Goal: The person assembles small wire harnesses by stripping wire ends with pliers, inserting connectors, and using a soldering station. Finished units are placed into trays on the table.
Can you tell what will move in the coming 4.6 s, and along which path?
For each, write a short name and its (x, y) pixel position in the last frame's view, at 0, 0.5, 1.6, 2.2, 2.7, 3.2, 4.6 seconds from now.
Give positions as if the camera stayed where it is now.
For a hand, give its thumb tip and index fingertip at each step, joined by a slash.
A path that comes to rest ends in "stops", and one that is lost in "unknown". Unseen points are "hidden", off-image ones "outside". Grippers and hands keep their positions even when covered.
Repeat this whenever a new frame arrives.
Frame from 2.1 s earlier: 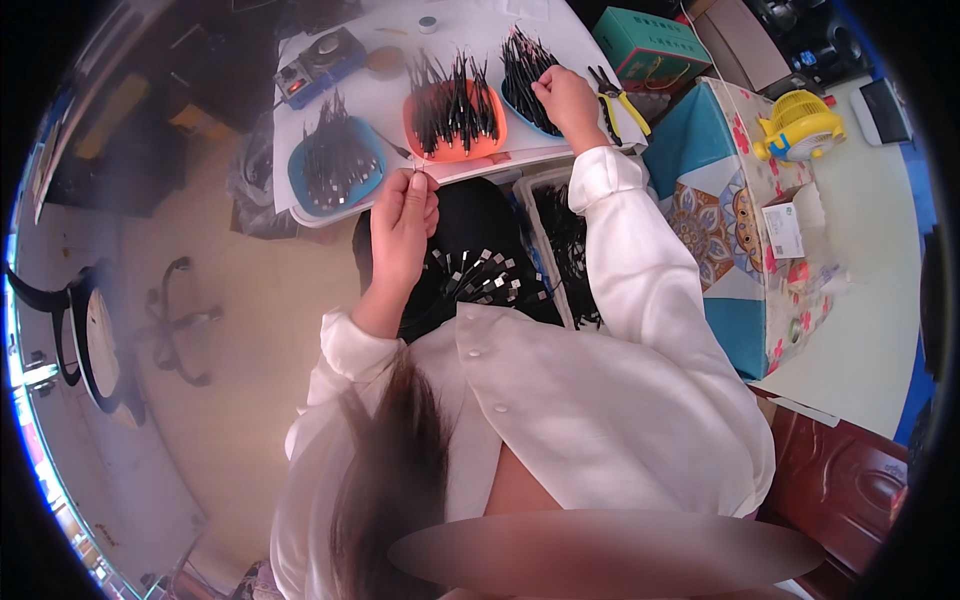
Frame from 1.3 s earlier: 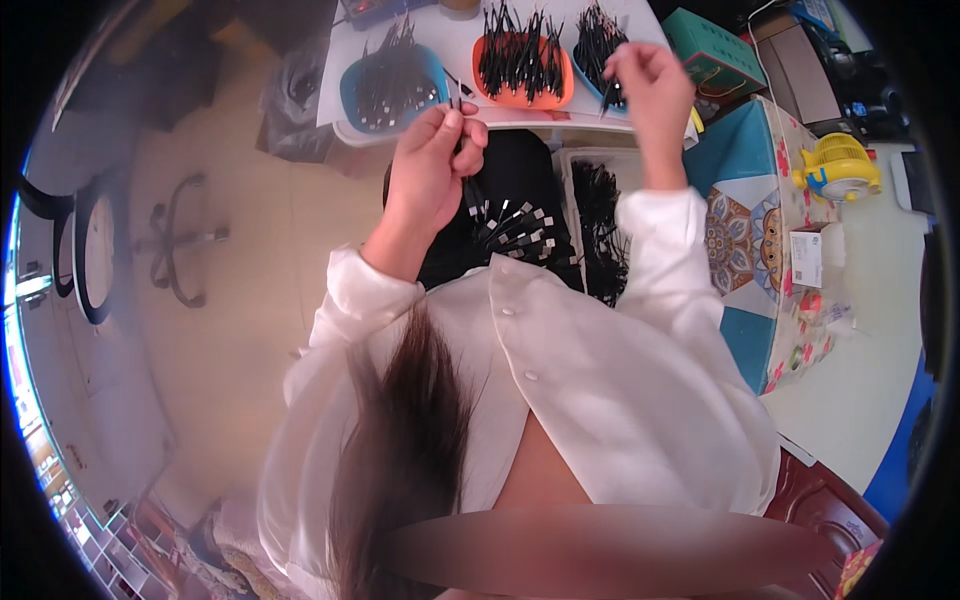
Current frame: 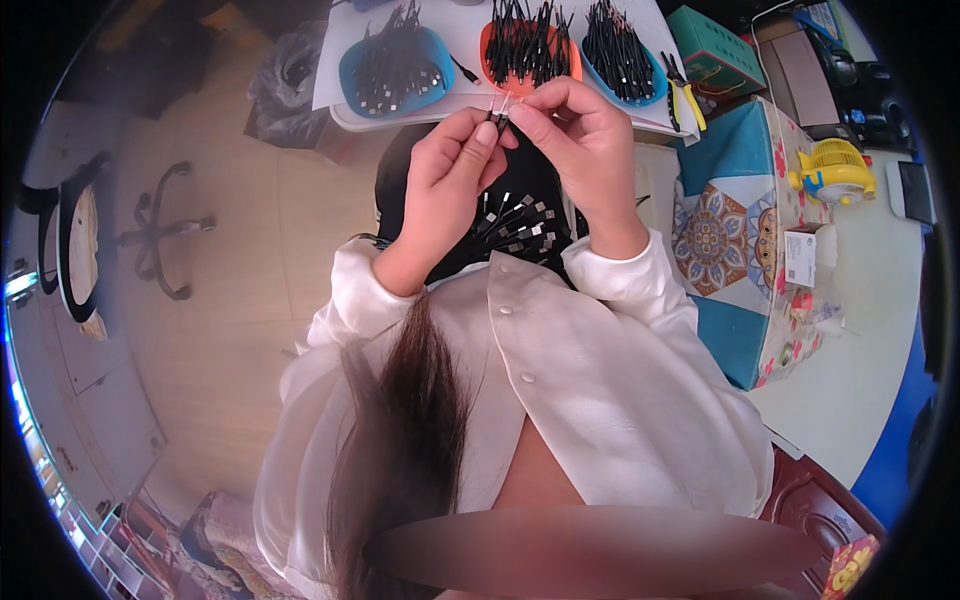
bunch of short black cables: (497, 126) (496, 130) (494, 159) (502, 179) (502, 177) hidden (489, 291)
left hand: (492, 124)/(509, 145) (483, 127)/(502, 155) (475, 149)/(488, 186) (487, 169)/(494, 208) (498, 188)/(511, 179) (349, 157)/(372, 150) (491, 292)/(496, 296)
right hand: (517, 112)/(521, 110) (522, 119)/(517, 106) (525, 139)/(510, 140) (520, 166)/(510, 155) (518, 164)/(514, 163) (435, 178)/(421, 165) (502, 191)/(477, 186)

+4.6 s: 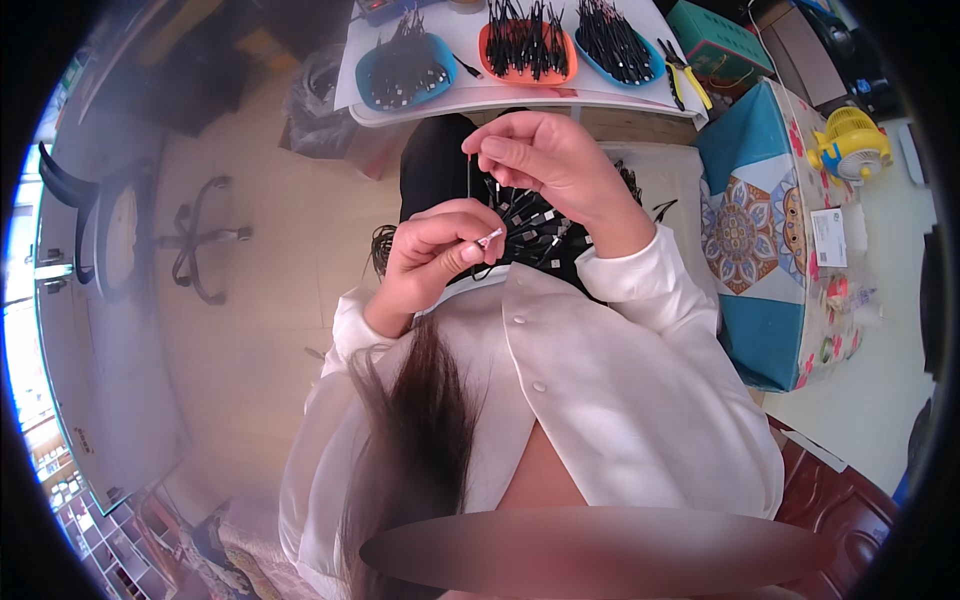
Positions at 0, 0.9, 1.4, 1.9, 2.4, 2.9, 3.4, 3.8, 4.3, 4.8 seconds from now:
bunch of short black cables: (483, 246) (472, 177) (485, 193) (492, 210) (495, 208) (499, 194) (494, 190) (492, 200) (495, 214) (509, 230)
long black USB cable: (470, 180) (482, 216) (477, 288) (473, 285) (473, 284) (473, 282) (468, 278) (466, 285) (465, 290) hidden
left hand: (484, 245)/(491, 254) (471, 181)/(487, 181) (475, 193)/(492, 201) (482, 212)/(498, 213) (488, 216)/(506, 216) (493, 199)/(509, 197) (489, 195)/(502, 200) (489, 203)/(497, 215) (491, 217)/(496, 231) (504, 233)/(504, 228)
right hand: (489, 148)/(470, 151) (490, 181)/(492, 173) (505, 182)/(497, 181) (517, 180)/(505, 180) (499, 189)/(498, 194) (504, 173)/(501, 186) (495, 173)/(497, 184) (492, 184)/(513, 192) (526, 223)/(512, 195) (531, 225)/(532, 213)

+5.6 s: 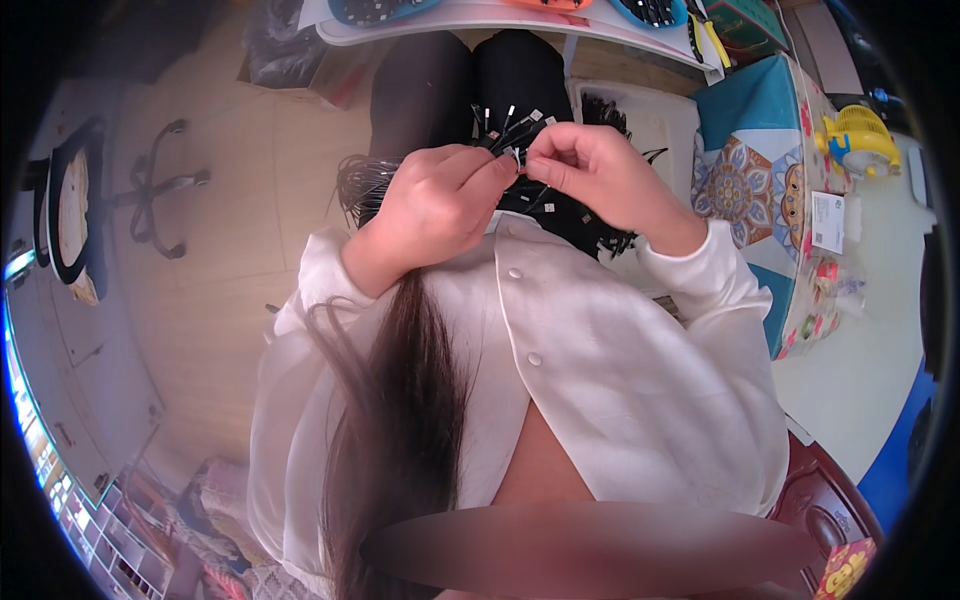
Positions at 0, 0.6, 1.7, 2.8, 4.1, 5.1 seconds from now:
bunch of short black cables: (516, 163) (502, 175) (501, 174) (504, 165) outside outside
long black USB cable: hidden hidden hidden hidden (369, 38) (330, 49)
left hand: (504, 176)/(507, 169) (487, 171)/(498, 178) (489, 168)/(501, 166) (484, 157)/(502, 159) outside outside
right hand: (524, 170)/(530, 175) (524, 178)/(528, 164) (523, 177)/(527, 162) (529, 180)/(536, 153) (507, 90)/(508, 87) (504, 92)/(509, 87)

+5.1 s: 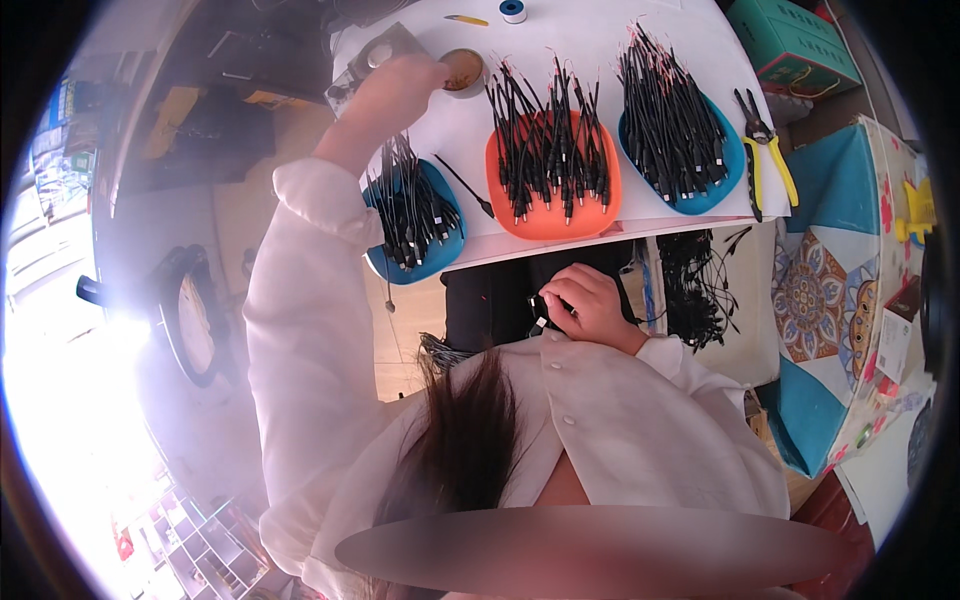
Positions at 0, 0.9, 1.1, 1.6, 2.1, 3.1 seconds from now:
bunch of short black cables: (446, 79) hidden hidden hidden (251, 108) (745, 374)
long black USB cable: (387, 270) hidden hidden hidden hidden (676, 377)
left hand: (435, 83)/(439, 76) (351, 66)/(353, 60) (351, 66)/(355, 60) (352, 69)/(360, 62) (264, 120)/(260, 104) (518, 345)/(522, 343)
right hand: (550, 296)/(553, 294) (551, 296)/(553, 293) (551, 295)/(552, 293) (550, 296)/(553, 293) (554, 295)/(555, 294) (788, 378)/(775, 373)

